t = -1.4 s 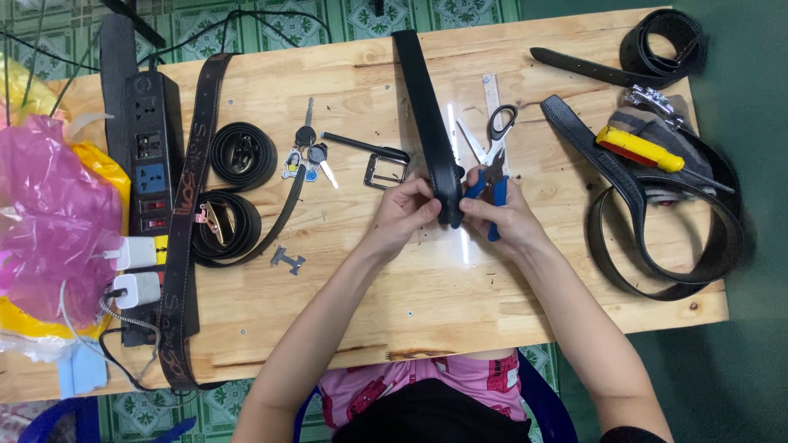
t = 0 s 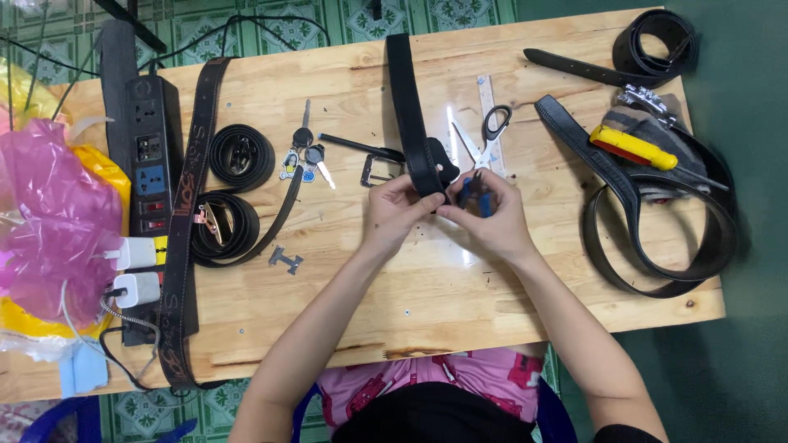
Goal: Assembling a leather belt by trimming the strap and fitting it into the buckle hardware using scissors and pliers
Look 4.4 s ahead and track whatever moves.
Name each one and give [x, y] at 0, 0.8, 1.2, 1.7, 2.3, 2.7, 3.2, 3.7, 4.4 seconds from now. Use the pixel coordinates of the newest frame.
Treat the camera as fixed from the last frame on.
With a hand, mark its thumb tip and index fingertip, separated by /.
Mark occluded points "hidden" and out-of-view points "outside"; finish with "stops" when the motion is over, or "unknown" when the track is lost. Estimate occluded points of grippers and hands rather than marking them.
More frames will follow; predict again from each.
plain black leather belt strap: [410, 117] [418, 120] [412, 121] [421, 115] [421, 127] [409, 133] [382, 135] [379, 137] [364, 134]
blue-handled pliers: [477, 193] [494, 197] [497, 192] [495, 177] [479, 203] [473, 208] [495, 187] [485, 199] [461, 200]
left hand: [444, 196]/[438, 175] [435, 219]/[445, 174] [451, 211]/[457, 191] [445, 193]/[445, 173] [454, 233]/[459, 200] [458, 239]/[460, 223] [449, 209]/[450, 194] [440, 204]/[438, 187] [431, 186]/[426, 170]
right hand: [440, 208]/[456, 187] [448, 230]/[467, 211] [451, 218]/[469, 196] [456, 193]/[470, 178] [448, 222]/[454, 203] [456, 228]/[463, 215] [453, 198]/[469, 185] [477, 199]/[489, 176] [446, 200]/[449, 171]

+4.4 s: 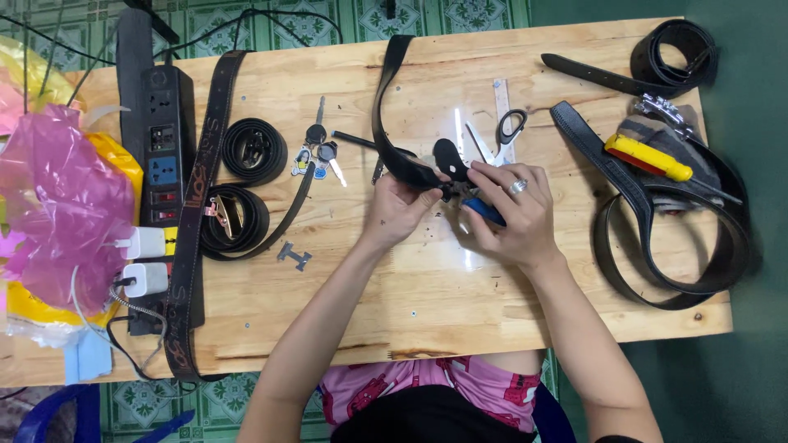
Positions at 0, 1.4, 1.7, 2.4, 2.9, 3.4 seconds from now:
right hand: [461, 202]/[466, 173] [468, 196]/[470, 173] [462, 198]/[466, 176] [472, 188]/[480, 162] [470, 188]/[477, 161] [463, 201]/[467, 176]

